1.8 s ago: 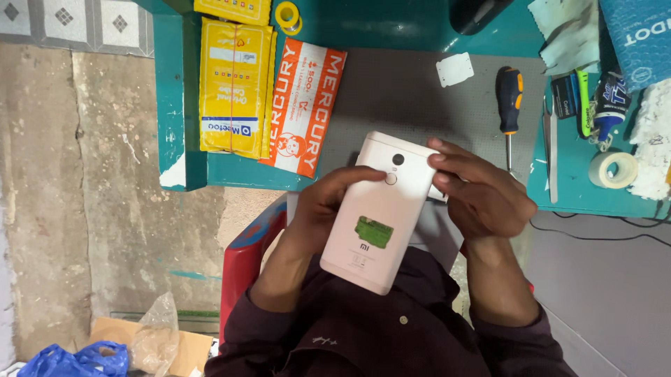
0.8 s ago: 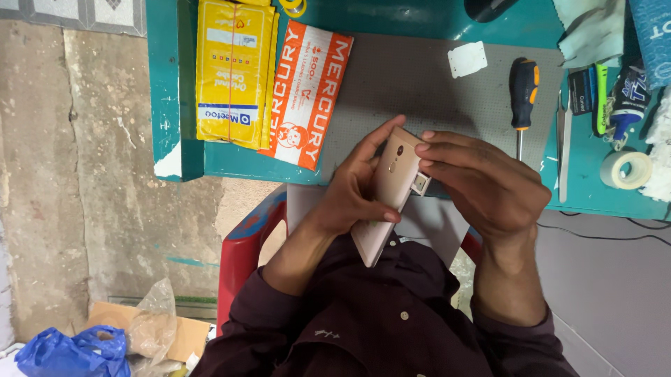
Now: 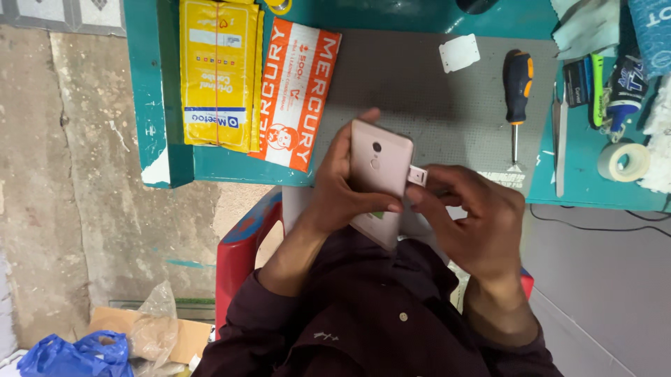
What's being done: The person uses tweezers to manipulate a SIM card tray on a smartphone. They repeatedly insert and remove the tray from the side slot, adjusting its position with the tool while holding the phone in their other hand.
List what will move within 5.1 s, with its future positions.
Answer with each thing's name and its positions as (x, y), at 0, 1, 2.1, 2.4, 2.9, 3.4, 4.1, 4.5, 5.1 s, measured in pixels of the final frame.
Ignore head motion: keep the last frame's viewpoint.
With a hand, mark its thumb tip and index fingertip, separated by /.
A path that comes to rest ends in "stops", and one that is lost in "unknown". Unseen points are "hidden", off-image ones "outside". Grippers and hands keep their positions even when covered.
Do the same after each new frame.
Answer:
rose-gold smartphone: (380, 183) (388, 196) (385, 203) (383, 200) (381, 191) (382, 188) (373, 188) stops
SIM card tray: (417, 176) (431, 186) (431, 191) (430, 183) (429, 169) (426, 175) (411, 173) stops
metal tweezers: (560, 138) (560, 138) (560, 138) (560, 138) (560, 138) (560, 138) (579, 169) (443, 218) (439, 212)
left hand: (400, 207)/(372, 115) (397, 193)/(384, 154) (396, 208)/(375, 167) (392, 202)/(371, 164) (391, 188)/(371, 158) (393, 181)/(377, 153) (382, 179)/(365, 144) stops
right hand: (416, 188)/(424, 174) (432, 180)/(442, 195) (433, 189)/(446, 182) (431, 183)/(437, 176) (442, 169)/(439, 161) (466, 166)/(469, 142) (555, 173)/(556, 164) (439, 218)/(456, 196) (433, 215)/(448, 192)

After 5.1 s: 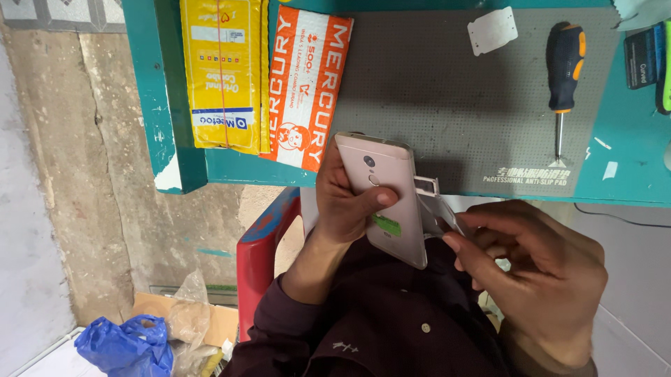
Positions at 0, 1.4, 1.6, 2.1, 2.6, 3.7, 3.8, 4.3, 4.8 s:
rose-gold smartphone: (384, 199) (383, 208) (387, 215) (382, 233) (381, 236) (371, 230) (371, 230) (375, 231) (370, 227)
SIM card tray: (426, 186) (430, 207) (432, 225) (425, 264) (428, 272) (418, 261) (419, 260) (424, 260) (422, 251)
metal tweezers: (461, 230) (505, 212) (506, 239) (508, 264) (510, 255) (472, 254) (470, 253) (468, 246) (458, 238)
left hand: (392, 194)/(373, 148) (395, 209)/(374, 163) (395, 221)/(382, 169) (385, 248)/(396, 191) (385, 256)/(404, 195) (376, 245)/(390, 190) (377, 244)/(390, 189) (382, 244)/(396, 189) (378, 239)/(392, 170)
right hand: (453, 235)/(472, 210) (482, 211)/(511, 202) (484, 241)/(512, 244) (522, 298)/(523, 275) (533, 271)/(519, 254) (474, 236)/(488, 228) (479, 243)/(483, 237) (477, 255)/(480, 250) (514, 283)/(469, 249)

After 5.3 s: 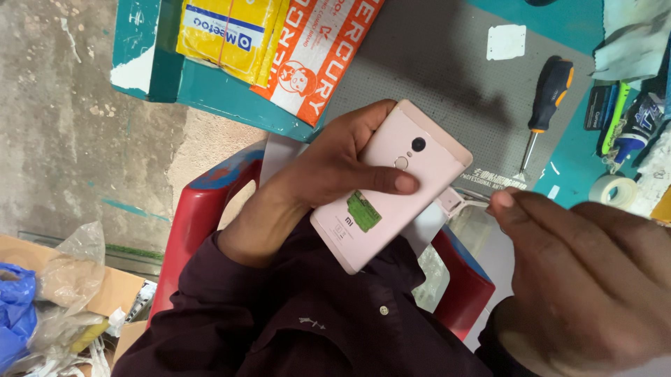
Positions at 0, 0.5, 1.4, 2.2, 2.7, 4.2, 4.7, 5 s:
rose-gold smartphone: (391, 186) (386, 189) (407, 157) (422, 139) (416, 135) (404, 145) (406, 156) (406, 154)
SIM card tray: (451, 202) (443, 200) (463, 150) hidden hidden (477, 132) (465, 150) (475, 145)
metal tweezers: (482, 199) (475, 185) (591, 107) (596, 134) stops
left hand: (410, 190)/(421, 136) (409, 185)/(423, 143) (429, 147)/(418, 102) (456, 110)/(440, 84) (445, 106)/(437, 82) (421, 130)/(401, 94) (418, 151)/(402, 107) (418, 147)/(401, 105)
right hand: (521, 238)/(504, 189) (501, 205)/(499, 171) (608, 124)/(621, 112) (462, 100)/(465, 149) (458, 96)/(466, 147) (478, 141)/(480, 152) (460, 159)/(471, 170) (474, 150)/(473, 163)

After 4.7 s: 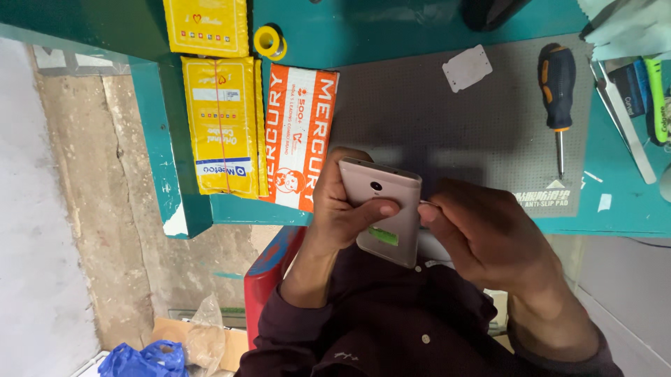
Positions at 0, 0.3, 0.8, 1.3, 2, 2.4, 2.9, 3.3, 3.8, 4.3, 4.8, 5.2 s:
rose-gold smartphone: (384, 213) (385, 209) (383, 212) (383, 211) (396, 232) (396, 244) (395, 249) (382, 250) (378, 248) (369, 252) (373, 248) (369, 246)
SIM card tray: (425, 203) (434, 196) (429, 197) (427, 196) (427, 256) (427, 265) (434, 256) (422, 246) (419, 235) (405, 236) (415, 238) (411, 237)
metal tweezers: (624, 121) (624, 121) (624, 121) (624, 121) (624, 121) (624, 121) (624, 121) (624, 121) (624, 121) (615, 114) (623, 114) (622, 203)
black and orange screwdriver: (558, 97) (558, 97) (558, 97) (558, 97) (558, 97) (558, 97) (558, 97) (558, 97) (558, 97) (558, 97) (558, 97) (499, 108)
left hand: (394, 206)/(369, 170) (394, 200)/(370, 167) (390, 198)/(371, 169) (387, 193)/(370, 171) (391, 229)/(393, 182) (397, 230)/(413, 179) (399, 227)/(420, 193) (385, 221)/(414, 183) (378, 216)/(411, 174) (372, 218)/(398, 178) (371, 218)/(398, 174) (366, 218)/(394, 179)
right hand: (419, 215)/(437, 219) (431, 203)/(439, 211) (427, 205)/(437, 213) (423, 204)/(438, 216) (407, 250)/(438, 231) (396, 260)/(443, 237) (405, 258)/(467, 227) (594, 182)/(607, 168) (614, 154)/(632, 134) (596, 134)/(627, 116) (625, 157)/(635, 136) (650, 240)/(646, 209)

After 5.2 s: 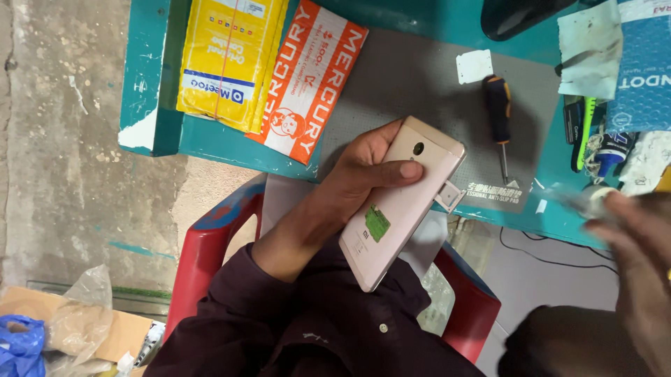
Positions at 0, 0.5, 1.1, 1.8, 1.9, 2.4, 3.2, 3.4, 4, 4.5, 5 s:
rose-gold smartphone: (401, 202) (403, 202) (403, 198) (416, 183) (417, 183) (437, 171) (467, 186) (436, 182) (412, 163) (420, 163) (414, 165)
SIM card tray: (450, 196) (454, 198) (457, 189) (466, 170) (467, 169) (481, 148) (513, 166) (490, 163) (460, 177) (430, 191) (427, 193)
metal tweezers: (582, 205) (504, 217) (488, 197) (511, 183) (512, 182) (523, 160) (595, 252) (601, 271) (512, 267) (472, 284) (478, 265)
black and orange screwdriver: (498, 117) (470, 129) stops
left hand: (418, 168)/(435, 143) (421, 173)/(433, 145) (421, 169)/(421, 138) (438, 170)/(421, 137) (440, 168)/(421, 135) (430, 156)/(433, 128) (463, 166)/(464, 145) (437, 151)/(444, 137) (397, 177)/(391, 137) (384, 159)/(383, 151) (378, 160)/(380, 153)
right hand: (603, 233)/(609, 206) (510, 252)/(510, 222) (511, 222)/(502, 195) (507, 187)/(516, 169) (506, 184)/(517, 169) (515, 163)/(528, 154) (624, 236)/(618, 217) (620, 253)/(636, 225) (491, 257)/(491, 226) (451, 268)/(425, 250) (456, 246)/(450, 234)

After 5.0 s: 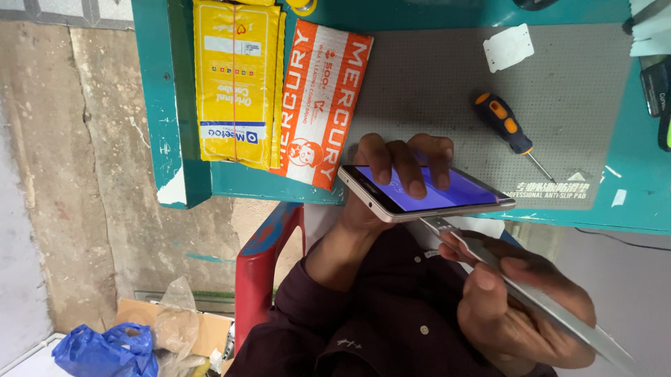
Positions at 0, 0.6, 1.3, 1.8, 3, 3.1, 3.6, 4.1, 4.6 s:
rose-gold smartphone: (424, 193) (422, 192) (431, 190) (425, 182) (425, 190) (426, 191) (424, 189) (418, 171) (391, 163)
SIM card tray: (440, 225) (439, 226) (449, 222) (434, 209) (443, 224) (443, 225) (447, 217) (440, 187) hidden
metal tweezers: (524, 290) (504, 302) (557, 270) (518, 306) (526, 294) (527, 296) (544, 263) (543, 245) (482, 230)
left hand: (378, 192)/(383, 181) (364, 177)/(379, 189) (380, 178)/(391, 187) (375, 179)/(382, 177) (373, 174)/(390, 184) (373, 174)/(390, 185) (378, 169)/(392, 180) (401, 169)/(395, 159) (378, 170)/(367, 154)
right hand: (492, 271)/(488, 252) (473, 272)/(484, 257) (504, 237)/(515, 237) (477, 271)/(492, 258) (543, 296)/(512, 276) (531, 314)/(505, 289) (508, 255)/(545, 241) (482, 233)/(515, 206) (421, 217)/(441, 193)

